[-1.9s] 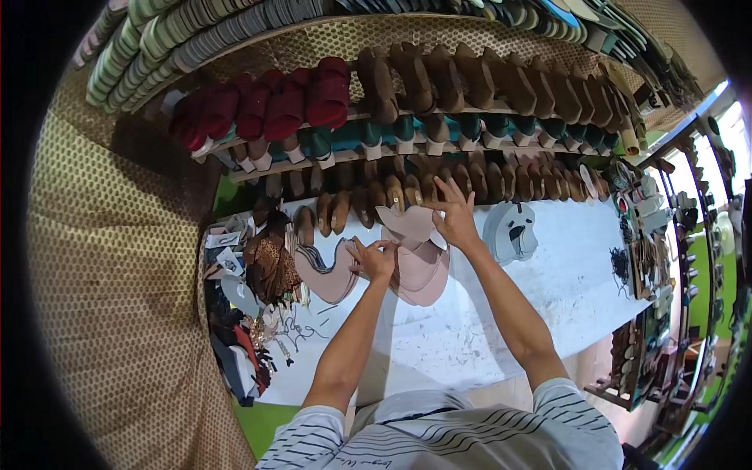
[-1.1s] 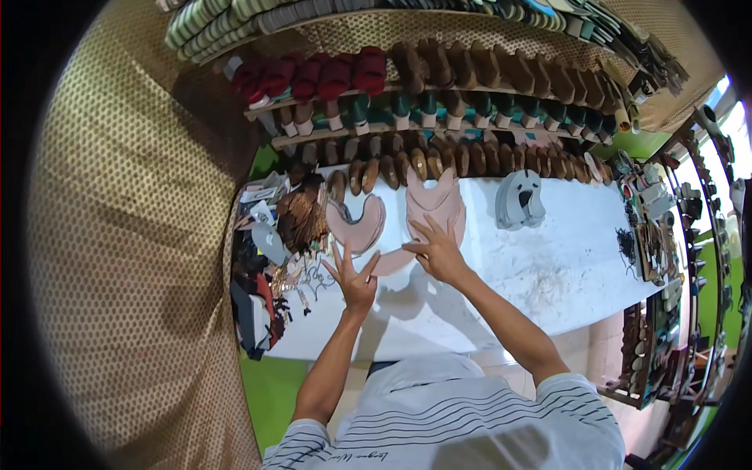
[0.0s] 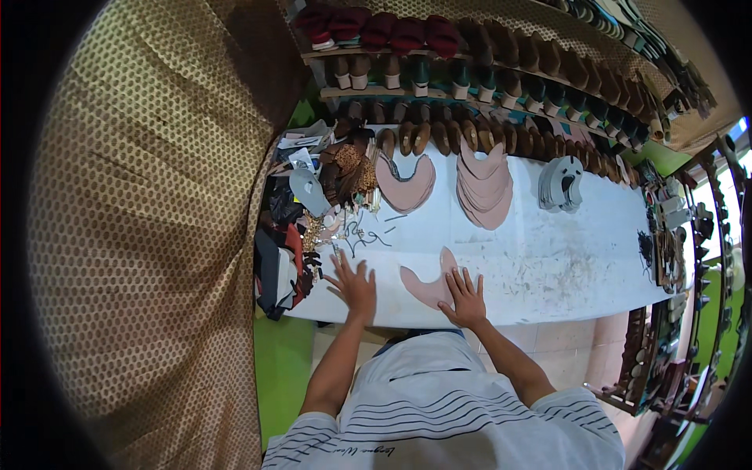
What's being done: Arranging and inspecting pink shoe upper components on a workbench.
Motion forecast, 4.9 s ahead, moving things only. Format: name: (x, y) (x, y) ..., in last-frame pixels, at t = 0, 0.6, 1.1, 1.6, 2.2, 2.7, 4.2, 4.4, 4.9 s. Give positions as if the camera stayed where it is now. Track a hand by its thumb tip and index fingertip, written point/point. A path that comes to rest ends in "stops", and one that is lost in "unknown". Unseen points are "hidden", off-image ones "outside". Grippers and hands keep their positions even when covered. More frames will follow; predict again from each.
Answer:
thin dark tape strip: hidden (343, 251) (399, 261) (417, 285) (425, 288) (410, 276) stops
left hand: (375, 274)/(368, 265) (351, 258)/(350, 259) (393, 264)/(391, 260) (394, 280)/(392, 277) (404, 284)/(402, 282) (404, 282)/(404, 278) (399, 285)/(403, 268) (399, 285)/(402, 269) unknown
right hand: (439, 303)/(449, 274) (439, 302)/(448, 275) (403, 273)/(397, 259) (438, 303)/(441, 301) (448, 293)/(451, 287) (409, 283)/(407, 276) (419, 272)/(419, 273) (424, 278)/(425, 279) (424, 278)/(425, 277)

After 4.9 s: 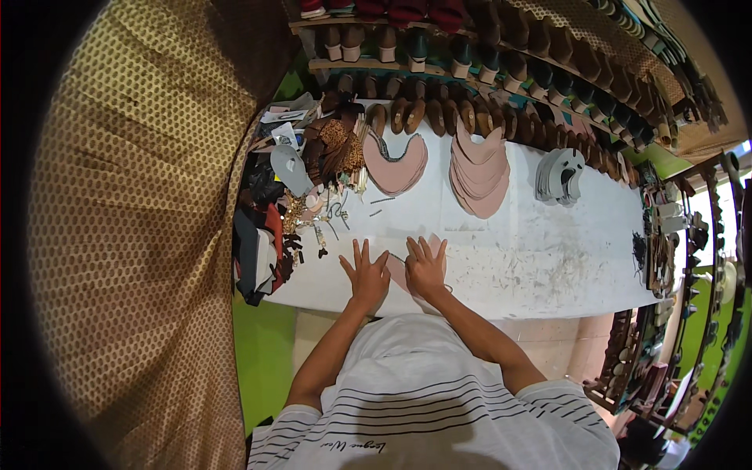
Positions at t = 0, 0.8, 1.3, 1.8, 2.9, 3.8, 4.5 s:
thin dark tape strip: (399, 258) (399, 260) (396, 259) (405, 266) (404, 266) (414, 274) (415, 276)
right hand: (409, 265)/(411, 264) (406, 267)/(405, 252) (403, 269)/(405, 259) (416, 272)/(418, 274) (413, 275)/(415, 274) (425, 280)/(425, 276) (427, 284)/(429, 284)

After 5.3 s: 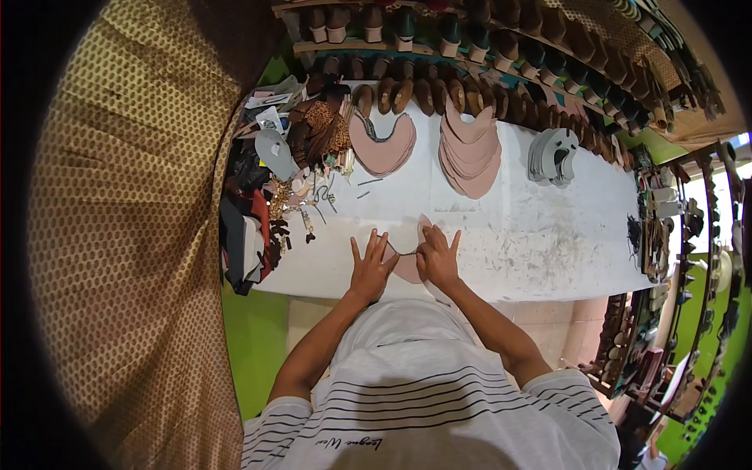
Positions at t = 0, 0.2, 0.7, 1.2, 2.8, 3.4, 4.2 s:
thin dark tape strip: (404, 254) (404, 253) (406, 253) (409, 252) (417, 249) (420, 244) (415, 251)
right hand: (421, 255)/(422, 252) (420, 255)/(422, 254) (419, 253)/(422, 251) (418, 252)/(420, 250) (443, 234)/(444, 235) (444, 224)/(444, 224) (425, 250)/(425, 248)

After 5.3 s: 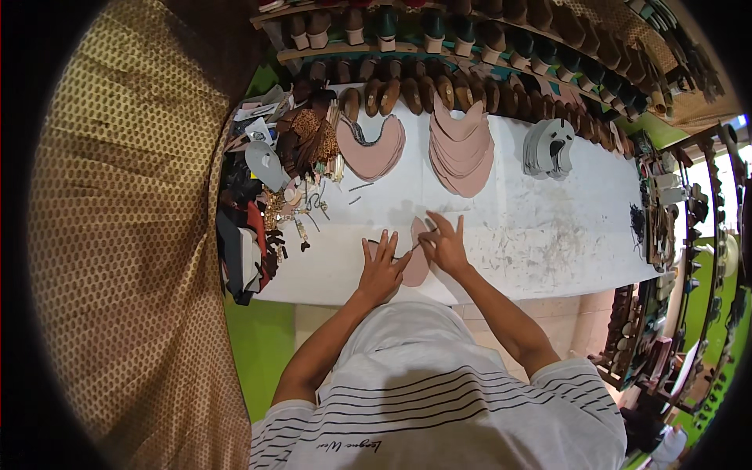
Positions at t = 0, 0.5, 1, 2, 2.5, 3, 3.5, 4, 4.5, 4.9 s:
left hand: (399, 271)/(411, 253) (402, 269)/(411, 254) (402, 271)/(413, 252) (406, 269)/(415, 248) (405, 269)/(414, 247) (404, 268)/(410, 247) (408, 266)/(412, 240) (407, 264)/(413, 237) (407, 260)/(412, 236) (409, 253)/(413, 227)
right hand: (423, 243)/(421, 239) (431, 237)/(429, 235) (432, 237)/(432, 235) (418, 229)/(421, 225) (416, 227)/(419, 224) (417, 228)/(420, 224) (415, 228)/(417, 225) (414, 228)/(417, 225) (419, 229)/(420, 223) (421, 231)/(423, 225)

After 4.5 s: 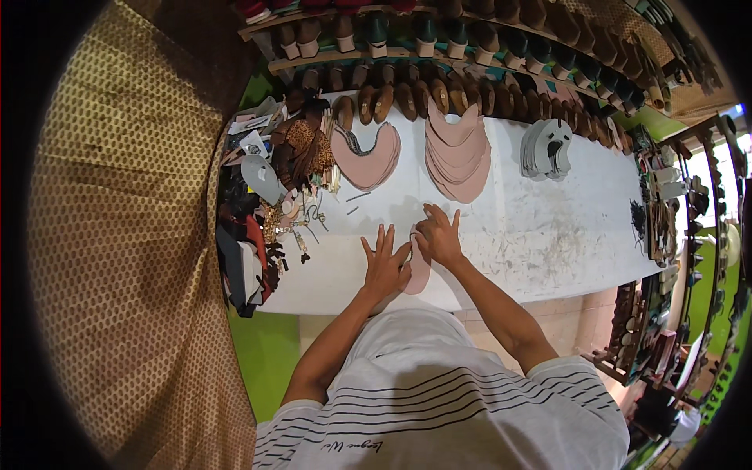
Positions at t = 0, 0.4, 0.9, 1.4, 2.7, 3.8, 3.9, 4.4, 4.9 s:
pink U-shaped shoe upper: (415, 278) (415, 278) (415, 278) (415, 278) (406, 276) (385, 229) (378, 206) (366, 173) (369, 169)
thin dark tape strip: (411, 240) (413, 239) (413, 240) (412, 240) (400, 264) (381, 220) (375, 196) (366, 159) (365, 158)
right hand: (418, 236)/(420, 230) (421, 238)/(423, 232) (421, 228)/(422, 226) (418, 226)/(420, 222) (427, 253)/(433, 242) (414, 205)/(417, 204) (408, 184)/(410, 184) (397, 147)/(403, 144) (458, 164)/(461, 153)

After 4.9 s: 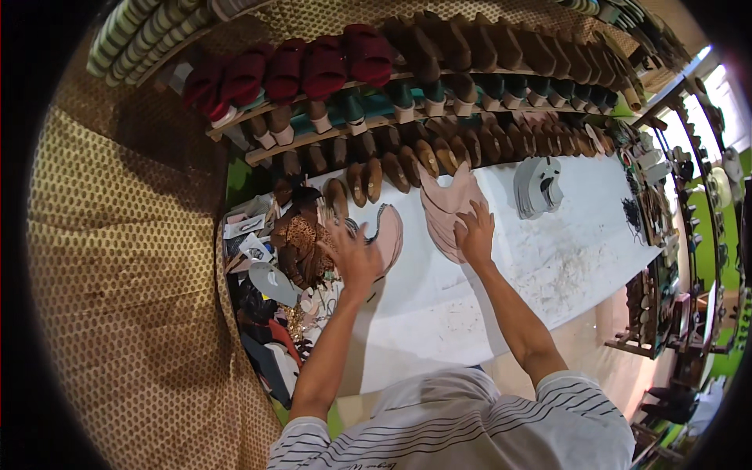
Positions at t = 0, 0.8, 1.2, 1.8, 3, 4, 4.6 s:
pink U-shaped shoe upper: (449, 197) (448, 197) (468, 218) (473, 289) (436, 339) (425, 348) (430, 373)
thin dark tape strip: hidden hidden hidden hidden hidden (332, 316) (389, 323)
left hand: (374, 244)/(365, 226) (456, 246)/(441, 229) (447, 246)/(434, 225) (455, 298)/(467, 271) (408, 322)/(400, 325) (341, 319)/(336, 321) (386, 330)/(385, 324)
right hand: (458, 227)/(459, 216) (454, 209)/(453, 206) (474, 210)/(473, 202) (475, 309)/(474, 305) (450, 304)/(453, 302) (432, 319)/(435, 309) unknown

